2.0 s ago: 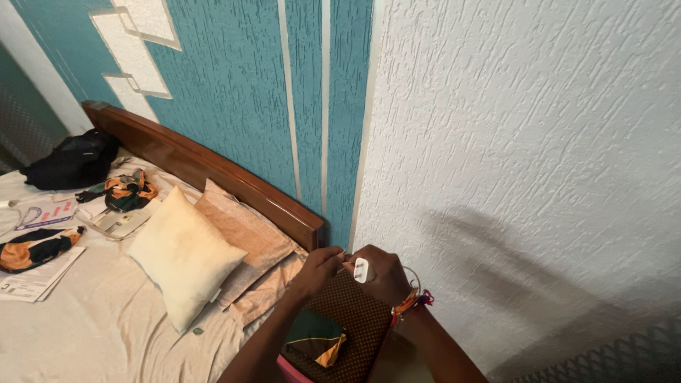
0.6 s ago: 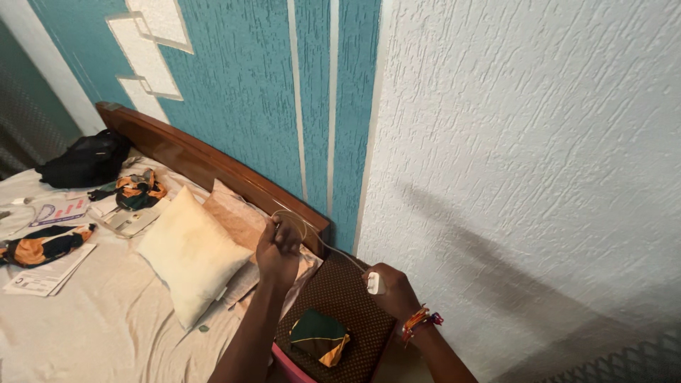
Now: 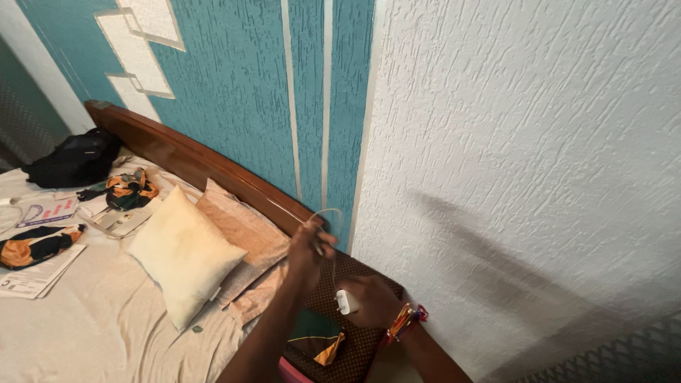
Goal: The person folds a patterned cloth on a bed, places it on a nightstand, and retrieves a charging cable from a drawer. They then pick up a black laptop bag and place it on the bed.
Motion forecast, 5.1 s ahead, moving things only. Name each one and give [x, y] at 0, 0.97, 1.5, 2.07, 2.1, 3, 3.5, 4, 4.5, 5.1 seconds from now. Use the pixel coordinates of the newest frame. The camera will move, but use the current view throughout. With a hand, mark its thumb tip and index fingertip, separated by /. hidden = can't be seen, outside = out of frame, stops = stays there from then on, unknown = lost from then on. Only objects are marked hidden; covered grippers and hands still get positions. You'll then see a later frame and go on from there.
white charger with cable: [342, 300] [346, 315] [386, 262] [401, 263] [401, 264] [351, 297] [337, 302] [369, 312] [346, 311] [325, 231]
left hand: [309, 224]/[320, 228] [300, 224]/[294, 207] [336, 256]/[339, 227] [342, 263]/[331, 270] [342, 262]/[331, 270] [341, 215]/[340, 230] [342, 214]/[341, 233] [331, 221]/[326, 238] [335, 216]/[360, 224] [342, 226]/[323, 200]
right hand: [342, 312]/[338, 290] [338, 335]/[340, 323] [368, 264]/[369, 264] [407, 244]/[399, 252] [407, 244]/[398, 253] [362, 290]/[347, 302] [338, 282]/[342, 264] [376, 262]/[368, 266] [350, 286]/[346, 288] [350, 289]/[343, 287]

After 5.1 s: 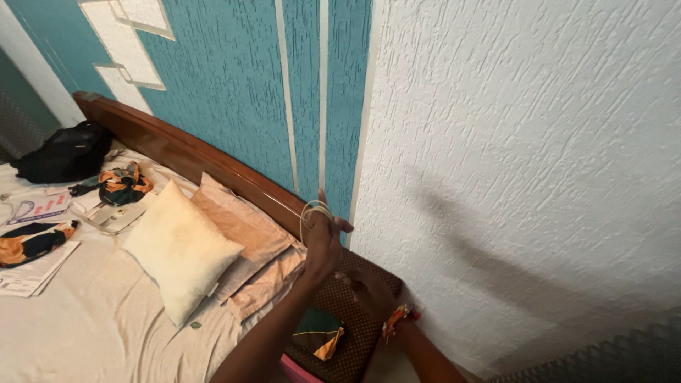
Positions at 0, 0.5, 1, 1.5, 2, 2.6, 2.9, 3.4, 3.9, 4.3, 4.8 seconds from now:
white charger with cable: [319, 223] [333, 229] [355, 253] [353, 252] [351, 263] [349, 263] [349, 268] [354, 291] [380, 329] [381, 376] outside
left hand: [336, 217]/[317, 192] [344, 232]/[339, 208] [349, 244]/[341, 270] [334, 232]/[339, 250] [327, 241]/[330, 252] [323, 250]/[333, 256] [323, 256]/[335, 261] [334, 273]/[340, 283] [364, 325]/[367, 324] [361, 373]/[366, 376] outside
right hand: [345, 280]/[338, 279] [359, 256]/[357, 254] [369, 236]/[371, 235] [358, 256]/[357, 260] [364, 255]/[349, 251] [349, 261]/[351, 249] [356, 262]/[361, 253] [372, 279]/[364, 270] [400, 316]/[389, 309] [387, 382]/[395, 345] outside/[341, 371]

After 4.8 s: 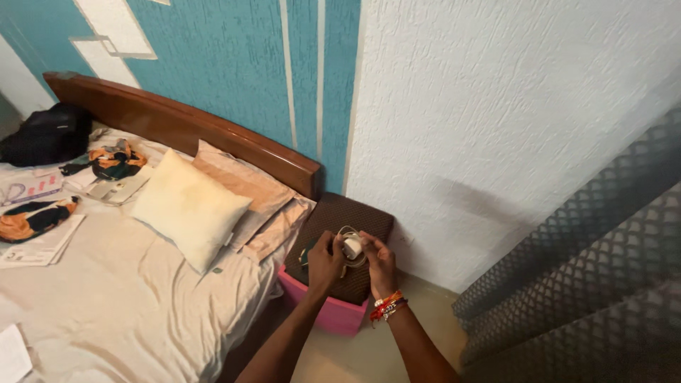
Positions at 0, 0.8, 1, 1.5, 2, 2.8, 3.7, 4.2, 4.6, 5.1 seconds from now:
white charger with cable: [351, 248] [340, 253] [344, 257] [354, 265] [362, 263] [365, 255] [353, 252] [356, 257] [359, 261] [357, 272]
left hand: [338, 236]/[336, 246] [329, 243]/[335, 253] [327, 242]/[334, 249] [323, 249]/[328, 261] [347, 251]/[353, 263] [359, 256]/[361, 254] [341, 250]/[348, 255] [343, 250]/[350, 253] [346, 256]/[355, 259] [342, 266]/[346, 267]
right hand: [364, 241]/[359, 233] [353, 250]/[348, 249] [350, 256]/[348, 255] [359, 266]/[362, 263] [382, 245]/[364, 245] [379, 251]/[371, 247] [356, 270]/[360, 244] [367, 267]/[361, 260] [375, 260]/[366, 253] [353, 274]/[353, 268]

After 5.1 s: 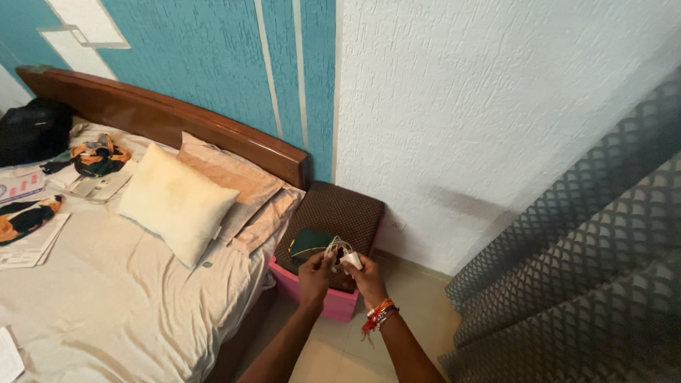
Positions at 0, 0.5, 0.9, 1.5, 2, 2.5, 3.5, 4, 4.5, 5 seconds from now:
white charger with cable: [347, 259] [335, 274] [325, 285] [310, 303] [326, 302] [329, 301] [310, 328] [317, 322] [319, 327] [320, 317]
left hand: [331, 253]/[336, 254] [317, 278]/[320, 280] [310, 297]/[309, 300] [310, 310]/[313, 315] [315, 307]/[323, 308] [315, 305]/[322, 306] [304, 330]/[308, 331] [312, 326]/[312, 330] [316, 338]/[307, 335] [306, 354]/[293, 335]
right hand: [344, 261]/[343, 254] [339, 283]/[338, 279] [326, 299]/[328, 295] [317, 315]/[316, 314] [333, 318]/[360, 310] [368, 301]/[367, 310] [331, 338]/[340, 332] [323, 329]/[327, 319] [321, 334]/[326, 326] [315, 355]/[314, 338]

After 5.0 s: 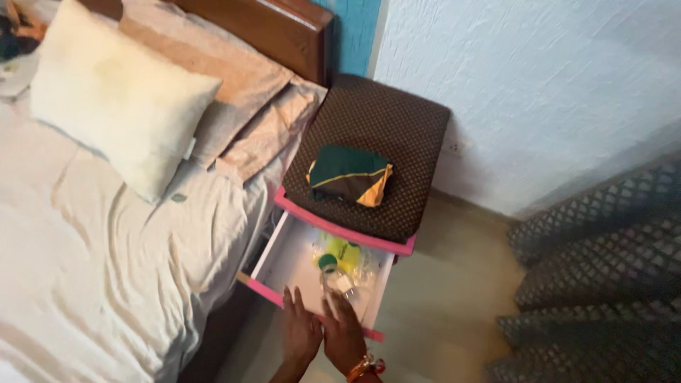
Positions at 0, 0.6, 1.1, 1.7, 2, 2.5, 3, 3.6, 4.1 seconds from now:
pink plastic drawer: [315, 279] [316, 271] [328, 245] [330, 237] [332, 235] [316, 234] stops
left hand: [313, 316]/[293, 288] [313, 323]/[326, 288] [314, 286]/[328, 256] [333, 276]/[328, 239] [332, 275]/[329, 238] [335, 287]/[326, 244] [323, 306]/[309, 256] [249, 353]/[219, 280] [64, 310]/outside
right hand: [327, 321]/[326, 296] [343, 324]/[333, 294] [359, 279]/[347, 254] [361, 271]/[352, 250] [359, 275]/[352, 250] [344, 286]/[350, 251] [340, 295]/[356, 256] [262, 333]/[291, 279] [41, 275]/[48, 170]

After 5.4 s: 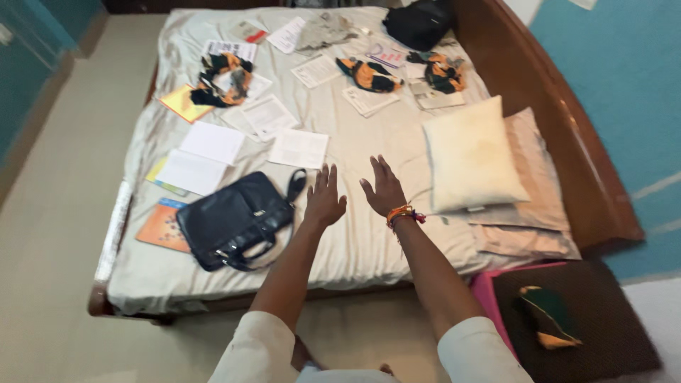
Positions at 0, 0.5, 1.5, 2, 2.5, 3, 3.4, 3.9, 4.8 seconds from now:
black laptop bag: [236, 219] [236, 219] [236, 219] [236, 219] [241, 215] [244, 226] [249, 216] [274, 192] [368, 223]
left hand: [343, 198]/[330, 165] [266, 196]/[249, 167] [239, 188]/[220, 173] [221, 206]/[207, 191] [203, 226]/[178, 220] [189, 233]/[179, 240] [189, 223]/[181, 227] [213, 204]/[208, 205] [382, 202]/[393, 169]
right hand: [362, 180]/[373, 157] [291, 177]/[301, 156] [269, 178]/[273, 161] [267, 194]/[272, 179] [265, 202]/[277, 180] [271, 194]/[284, 188] [280, 189]/[287, 188] [306, 170]/[313, 167] [394, 196]/[390, 186]

